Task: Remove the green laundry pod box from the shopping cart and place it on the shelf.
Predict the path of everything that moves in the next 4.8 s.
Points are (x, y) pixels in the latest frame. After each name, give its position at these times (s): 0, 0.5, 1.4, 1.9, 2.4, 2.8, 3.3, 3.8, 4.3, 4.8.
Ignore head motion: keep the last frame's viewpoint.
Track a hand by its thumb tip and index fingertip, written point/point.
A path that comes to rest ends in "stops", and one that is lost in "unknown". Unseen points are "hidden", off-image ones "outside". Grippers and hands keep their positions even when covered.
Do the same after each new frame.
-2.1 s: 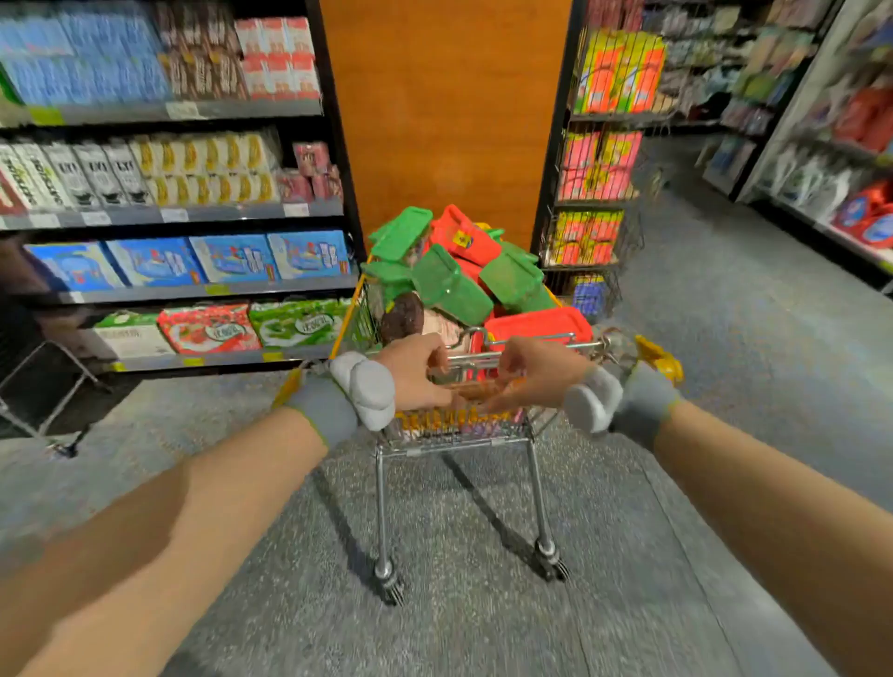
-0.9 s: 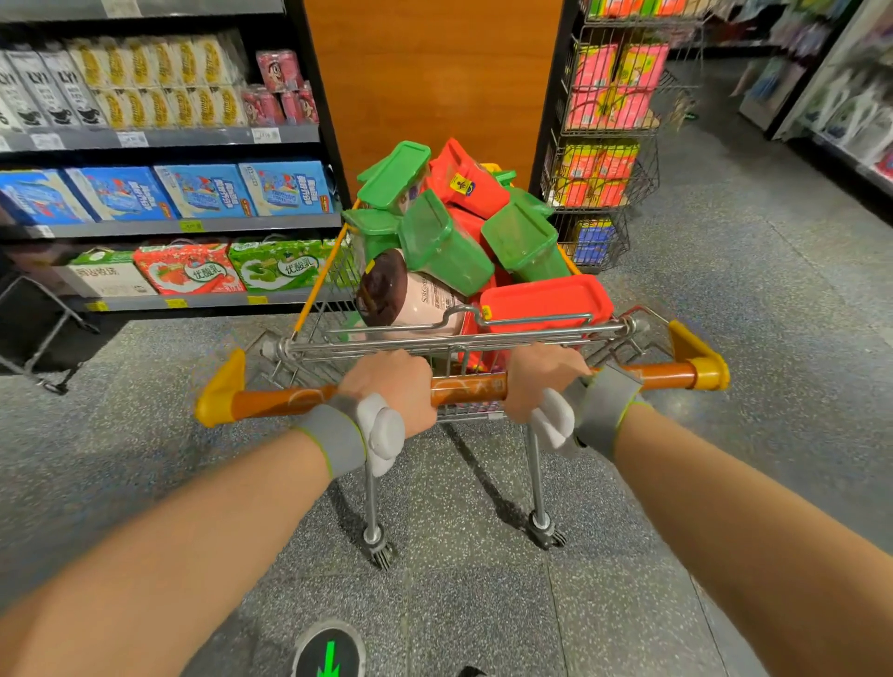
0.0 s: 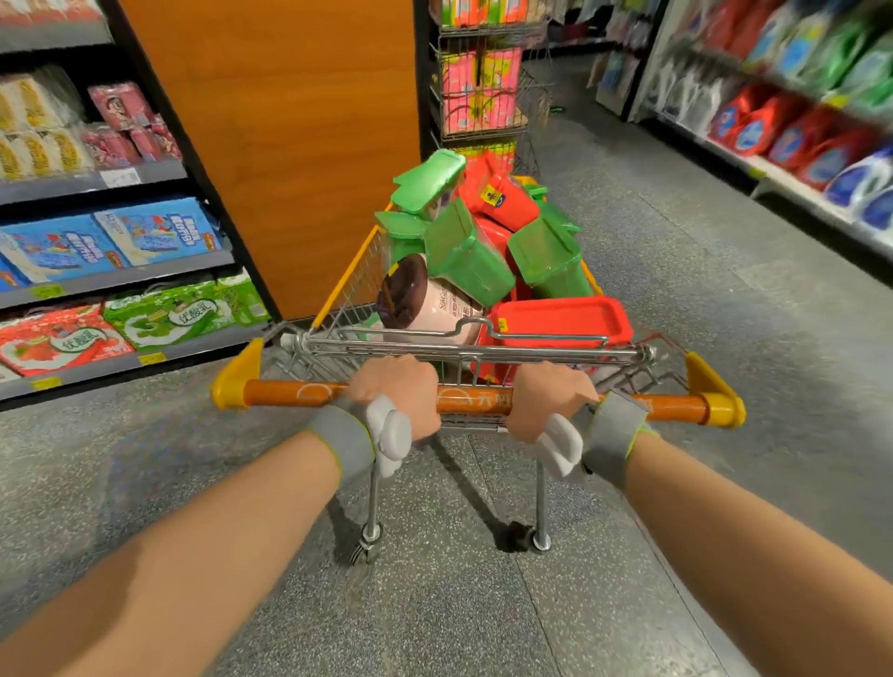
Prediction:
shopping cart: (472, 346) (581, 328) (759, 272) (832, 241) (884, 217) outside outside outside outside outside
left hand: (425, 408)/(418, 411) (549, 372)/(537, 373) (740, 261)/(736, 260) (820, 207)/(815, 207) outside/(887, 174) outside outside outside outside outside
right hand: (516, 416)/(524, 411) (633, 391)/(639, 389) (808, 291)/(812, 289) (885, 233)/(887, 236) outside outside outside outside outside outside

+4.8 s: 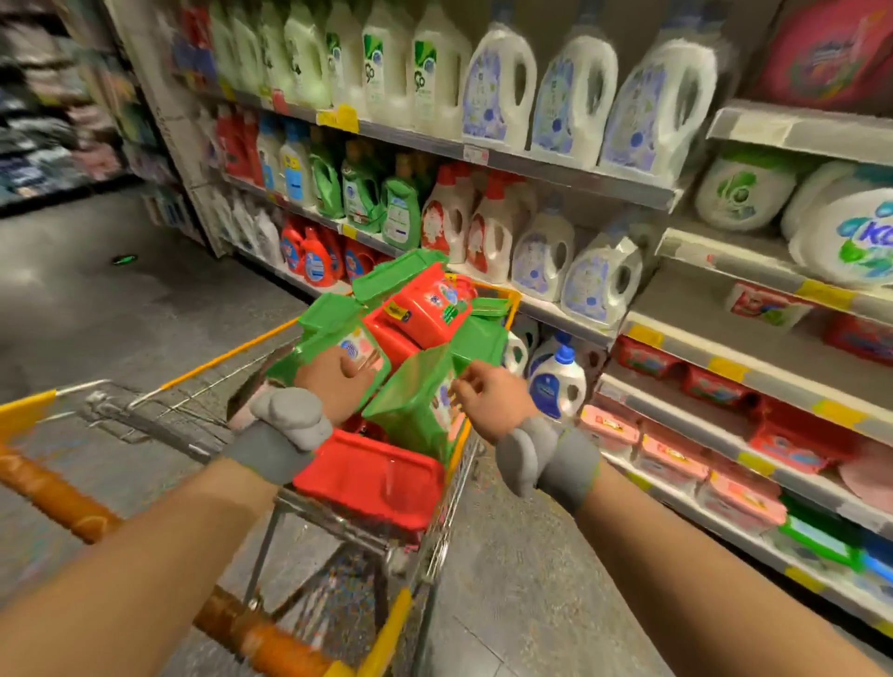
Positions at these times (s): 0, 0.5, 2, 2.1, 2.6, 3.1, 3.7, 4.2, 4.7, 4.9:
green laundry pod box: (342, 356) (348, 366) (572, 270) (630, 282) (781, 364) (775, 339) (866, 399) outside outside outside
left hand: (369, 367)/(354, 377) (317, 333)/(275, 343) (592, 229)/(540, 220) (646, 239)/(598, 228) (783, 323)/(782, 317) (769, 311)/(753, 303) (871, 373)/(850, 357) outside outside outside
right hand: (456, 381)/(456, 385) (364, 323)/(369, 319) (614, 219)/(599, 228) (680, 230)/(661, 239) (843, 327)/(823, 332) (823, 326)/(818, 328) outside outside outside outside

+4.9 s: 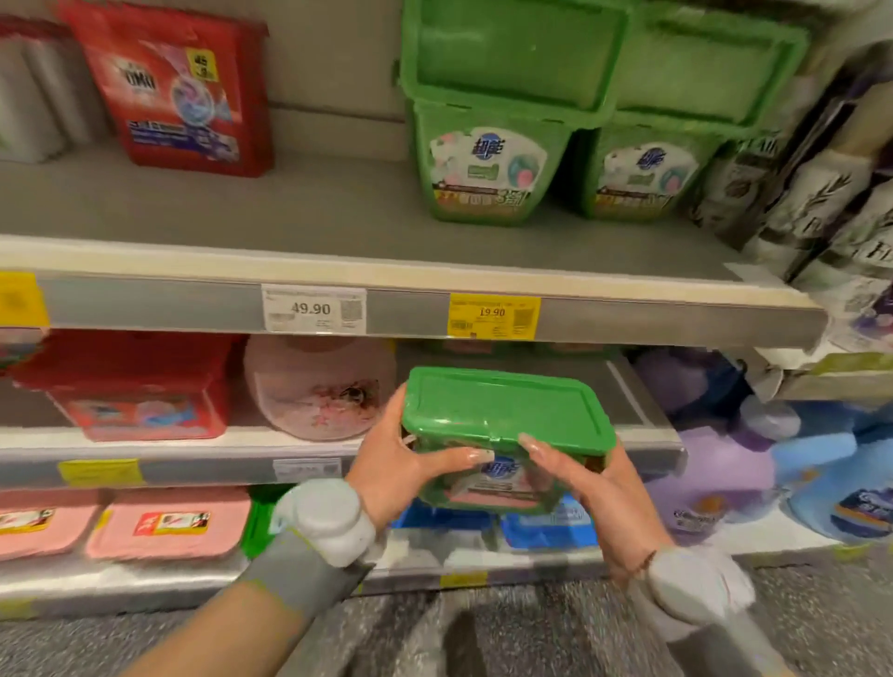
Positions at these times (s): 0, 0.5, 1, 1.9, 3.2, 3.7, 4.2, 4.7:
green laundry pod box: (502, 440) (494, 389) (487, 381) (475, 385) stops
left hand: (482, 467)/(450, 390) (483, 397)/(445, 398) (481, 384)/(438, 358) (426, 392)/(412, 383) unknown
right hand: (522, 458)/(540, 417) (523, 383)/(527, 370) (507, 359)/(522, 358) (483, 343)/(478, 334) unknown

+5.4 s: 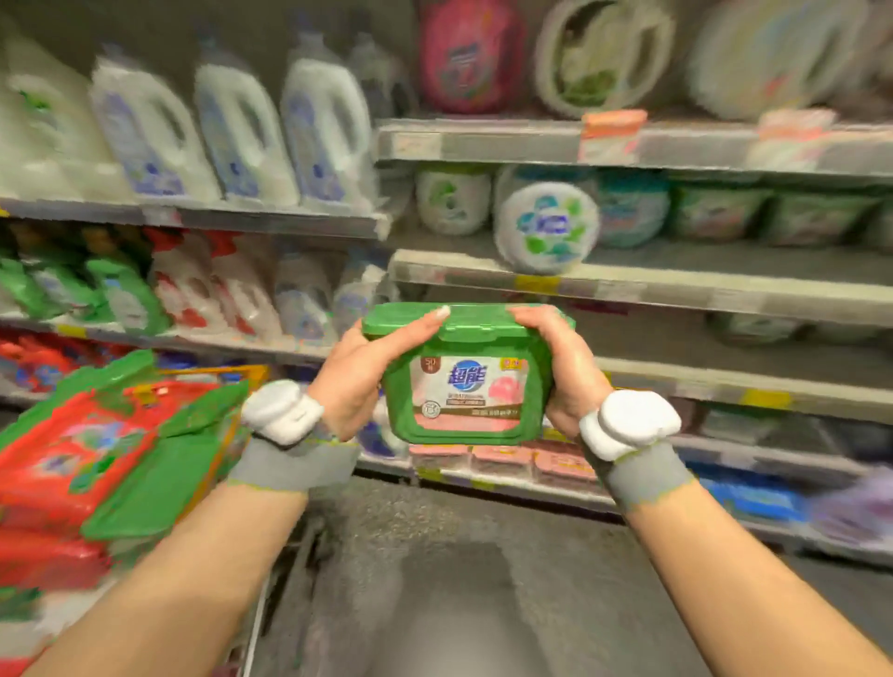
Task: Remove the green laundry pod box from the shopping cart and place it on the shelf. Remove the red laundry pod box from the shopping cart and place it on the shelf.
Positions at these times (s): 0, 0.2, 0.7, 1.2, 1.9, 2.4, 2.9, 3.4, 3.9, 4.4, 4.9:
green laundry pod box: (465, 374) (716, 410) outside outside outside (841, 440) (824, 432) (825, 433) (806, 434) stops
left hand: (443, 326)/(454, 323) (682, 341)/(688, 338) outside outside outside/(857, 453) (835, 447)/(806, 420) (819, 434)/(785, 401) (817, 441)/(785, 405) (866, 431)/(861, 422) outside (805, 473)/(751, 483)
right hand: (512, 320)/(498, 320) (747, 351)/(710, 346) outside outside outside (867, 429)/(871, 426) (852, 423)/(850, 415) (858, 426)/(847, 422) outside outside (817, 435)/(813, 428)

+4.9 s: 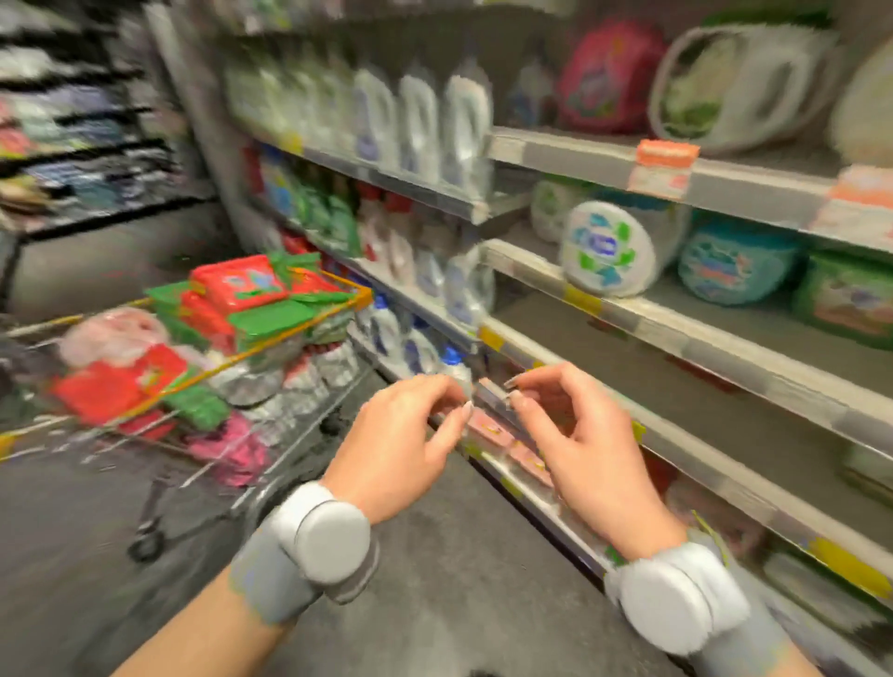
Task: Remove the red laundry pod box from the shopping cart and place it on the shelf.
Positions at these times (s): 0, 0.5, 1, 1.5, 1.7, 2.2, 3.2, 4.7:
red laundry pod box with green label: (240, 283) (240, 283) (247, 264) (261, 296) (263, 297) (270, 244) (422, 338) (524, 381)
left hand: (468, 406)/(459, 413) (261, 319)/(261, 324) (221, 251)/(207, 265) (245, 267)/(221, 285) (252, 265)/(228, 287) (258, 216)/(231, 218) (398, 321)/(418, 305) (515, 373)/(513, 360)
right hand: (510, 398)/(509, 391) (301, 309)/(300, 307) (279, 245)/(277, 245) (271, 253)/(282, 277) (266, 252)/(277, 286) (280, 197)/(291, 223) (438, 334)/(446, 330) (527, 378)/(541, 389)

